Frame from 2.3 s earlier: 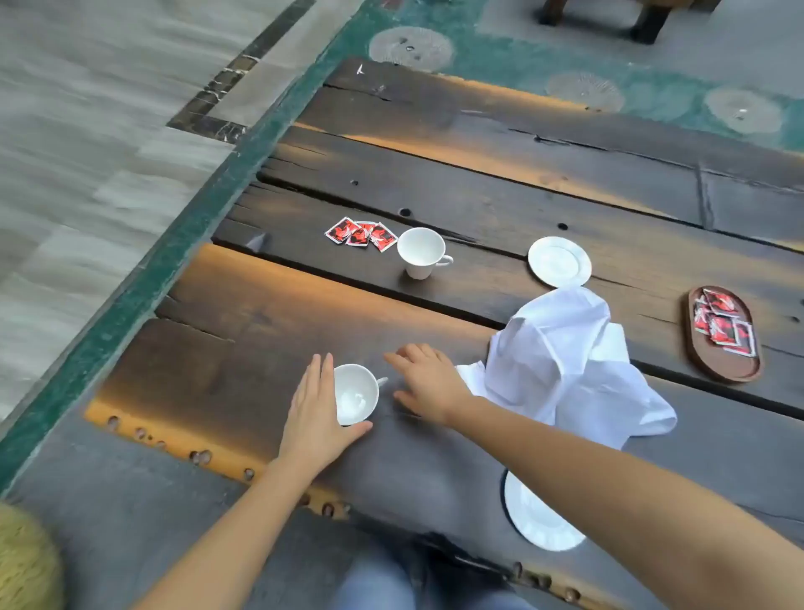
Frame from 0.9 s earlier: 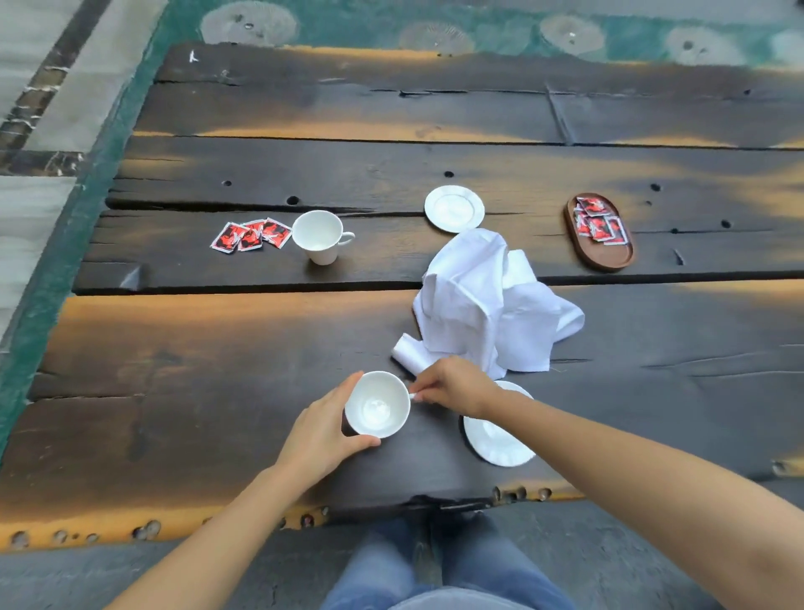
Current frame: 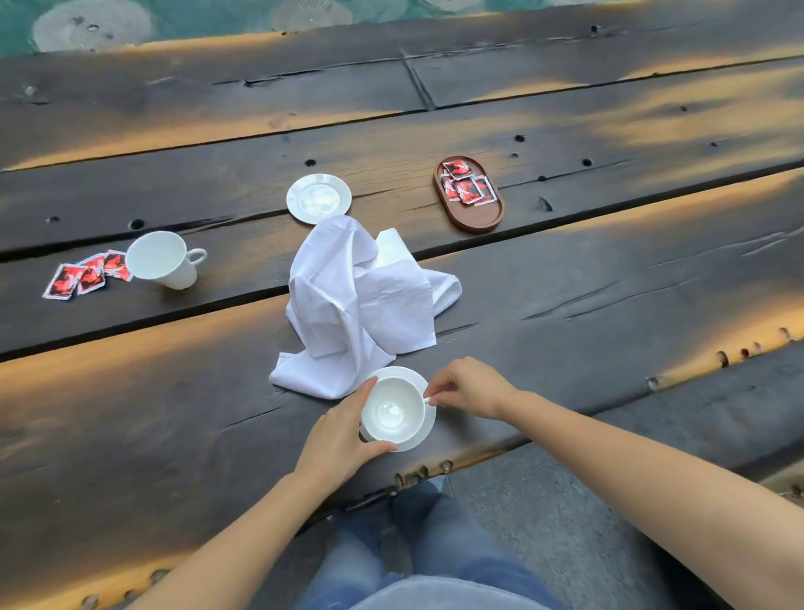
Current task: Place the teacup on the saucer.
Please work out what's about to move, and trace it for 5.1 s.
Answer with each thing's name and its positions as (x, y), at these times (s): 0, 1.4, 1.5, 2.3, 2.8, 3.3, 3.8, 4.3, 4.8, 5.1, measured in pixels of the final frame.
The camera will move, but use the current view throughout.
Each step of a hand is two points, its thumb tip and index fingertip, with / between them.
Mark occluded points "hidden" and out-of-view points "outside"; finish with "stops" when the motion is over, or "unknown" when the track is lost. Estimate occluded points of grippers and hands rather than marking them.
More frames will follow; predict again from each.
white teacup: (161, 260) (161, 260) (161, 260) (161, 260) (161, 260) (174, 232) (275, 171) (306, 173) (309, 171) (312, 170)
left hand: (397, 445)/(379, 373) (324, 428)/(288, 368) (302, 411)/(255, 353) (192, 317)/(122, 271) (178, 276)/(117, 235) (194, 254)/(146, 216) (290, 192)/(254, 154) (318, 193)/(287, 158) (321, 191)/(288, 157) (325, 190)/(291, 155)
right hand: (430, 400)/(427, 398) (397, 357)/(386, 349) (366, 349)/(351, 335) (227, 301)/(203, 258) (207, 261)/(203, 247) (212, 228)/(209, 231) (310, 180)/(307, 182) (336, 181)/(334, 185) (338, 177)/(336, 182) (342, 179)/(339, 182)

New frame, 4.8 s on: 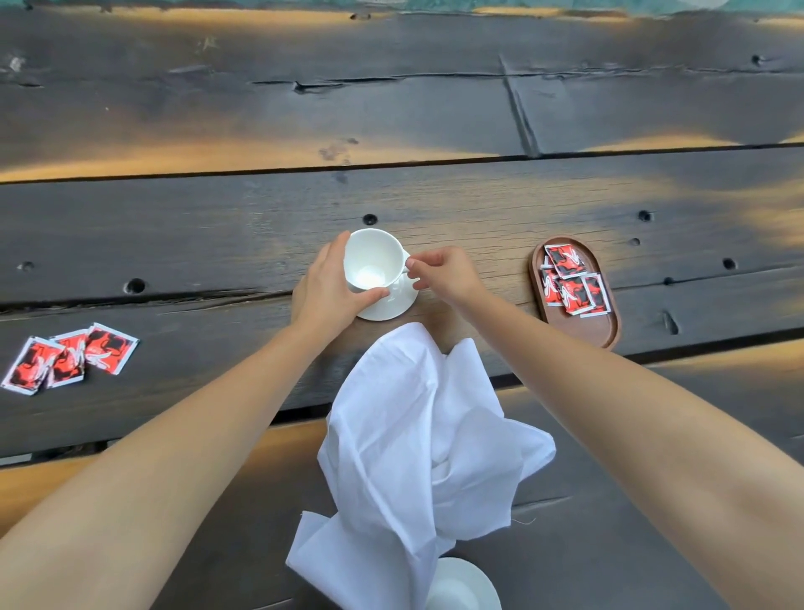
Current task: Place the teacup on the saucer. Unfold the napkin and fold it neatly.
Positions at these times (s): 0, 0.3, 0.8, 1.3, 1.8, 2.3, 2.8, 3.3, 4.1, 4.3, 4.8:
white cloth napkin: (381, 463) (381, 463) (381, 463) (380, 478) (372, 536) outside outside hidden outside outside outside
left hand: (386, 288)/(347, 231) (391, 286)/(351, 228) (395, 291)/(328, 228) (364, 393)/(350, 413) (304, 488)/(304, 497) outside outside unknown
right hand: (408, 262)/(404, 264) (413, 262)/(407, 262) (414, 263)/(423, 255) (411, 338)/(391, 339) (432, 393)/(427, 387) (474, 364)/(468, 347) (462, 227)/(445, 244) (287, 78)/(220, 56) outside outside (331, 570)/(320, 606)

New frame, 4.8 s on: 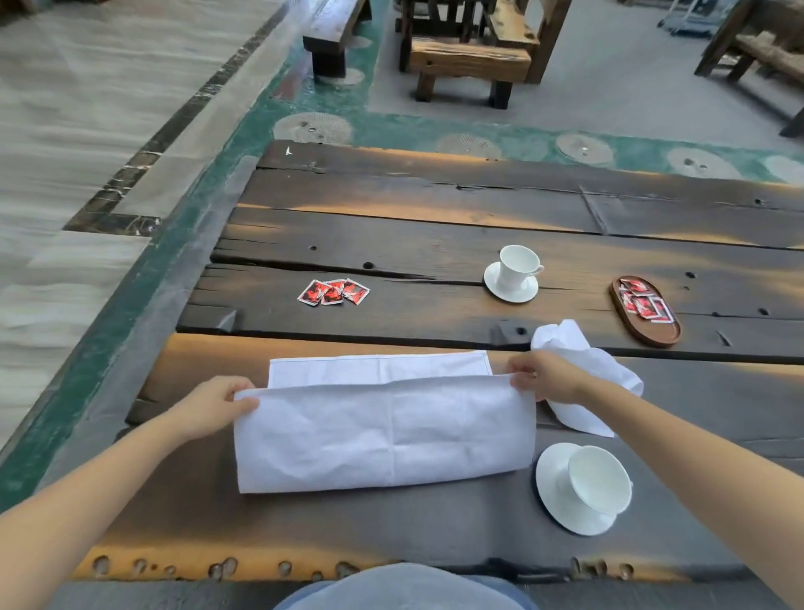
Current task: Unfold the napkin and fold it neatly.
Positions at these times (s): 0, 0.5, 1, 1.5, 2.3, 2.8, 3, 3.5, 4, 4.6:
white cloth napkin: (387, 428) (382, 406) (379, 407) (380, 411) (381, 411) (383, 393) (378, 394) (353, 373) (391, 212) (429, 266)
left hand: (255, 399)/(250, 413) (268, 362)/(268, 371) (274, 358)/(273, 356) (275, 360)/(276, 353) (291, 357)/(291, 353) (439, 337)/(448, 326) (425, 337)/(426, 341) (375, 285)/(373, 293) (332, 132)/(335, 131) (363, 262)/(359, 264)
right hand: (517, 381)/(517, 388) (492, 356)/(485, 359) (484, 353)/(477, 360) (477, 357)/(483, 350) (475, 357)/(476, 352) (439, 339)/(439, 314) (436, 345)/(436, 331) (460, 347)/(468, 350) (472, 131)/(474, 130) (508, 271)/(508, 269)

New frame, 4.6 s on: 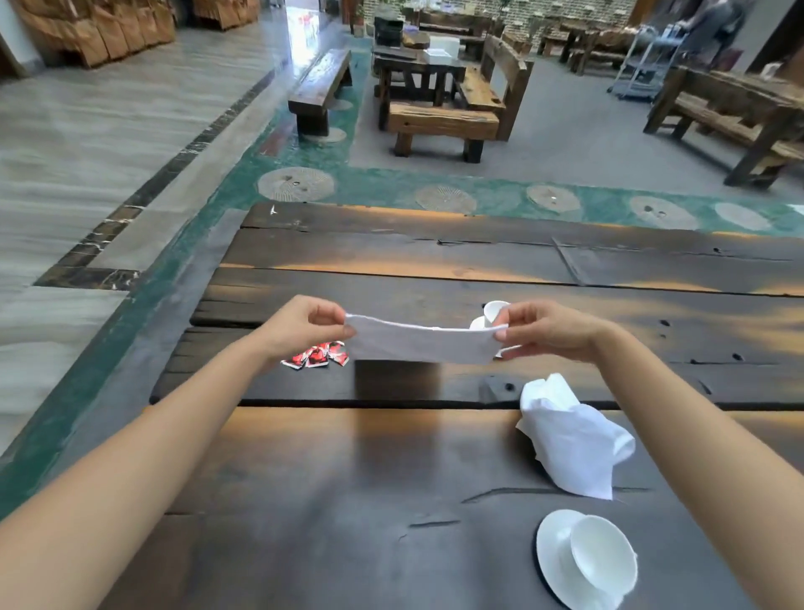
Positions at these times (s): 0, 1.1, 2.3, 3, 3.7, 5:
white cloth napkin: (418, 342) (408, 506) (412, 435) stops
left hand: (352, 335)/(347, 337) (341, 597)/(340, 600) (358, 395)/(365, 396) (360, 390)/(359, 394) (364, 384)/(358, 386) (370, 497)/(378, 430)
right hand: (496, 341)/(496, 338) (477, 578)/(479, 585) (468, 391)/(464, 399) (457, 394)/(453, 400) (456, 392)/(455, 396) (458, 495)/(447, 430)

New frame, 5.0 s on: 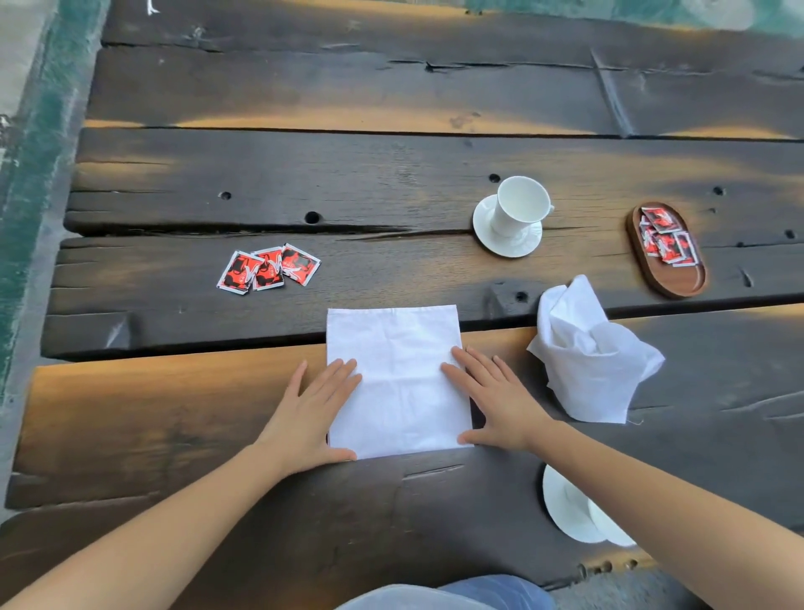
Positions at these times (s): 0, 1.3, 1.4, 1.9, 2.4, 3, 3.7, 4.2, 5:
white cloth napkin: (397, 380) (405, 394) (406, 391) (389, 404) (385, 421) (384, 420) (385, 418) (386, 419) (396, 424)
left hand: (357, 455)/(360, 372) (338, 443)/(353, 430) (333, 426)/(350, 415) (310, 423)/(327, 423) (316, 415)/(306, 433) (315, 406)/(308, 412) (317, 408)/(302, 412) (321, 415)/(307, 410) (389, 445)/(386, 396)
right hand: (459, 436)/(445, 362) (484, 421)/(489, 430) (477, 428)/(485, 430) (462, 424)/(471, 429) (455, 410)/(467, 421) (455, 408)/(463, 414) (457, 408)/(464, 413) (458, 406)/(464, 410) (418, 439)/(422, 403)

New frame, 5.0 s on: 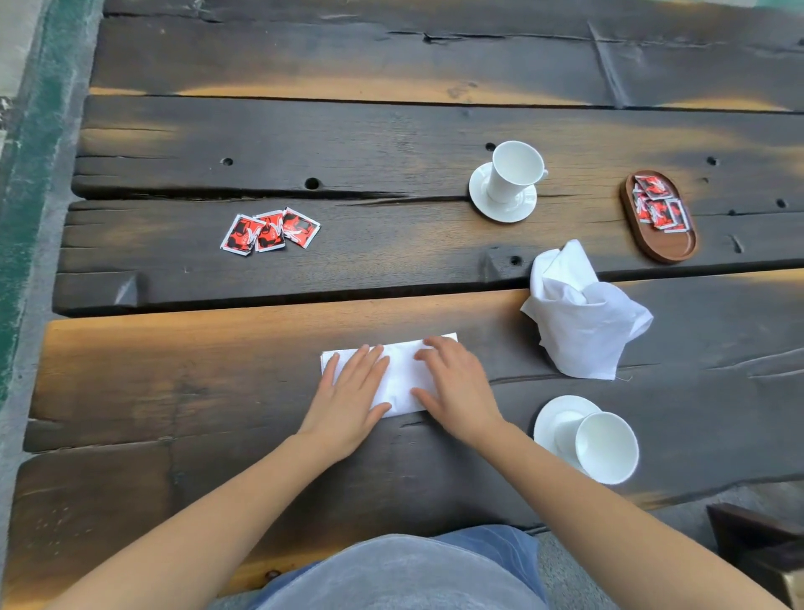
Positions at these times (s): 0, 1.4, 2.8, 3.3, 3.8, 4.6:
white cloth napkin: (393, 376) (391, 367) (389, 284) (398, 392) (397, 374) (392, 378)
left hand: (387, 394)/(384, 350) (353, 418)/(371, 387) (353, 298)/(369, 277) (357, 430)/(373, 424) (367, 397)/(367, 389) (357, 356)/(363, 388)
right hand: (414, 390)/(419, 357) (425, 419)/(416, 400) (415, 297)/(412, 281) (431, 399)/(417, 396) (430, 393)/(418, 387) (427, 359)/(438, 381)

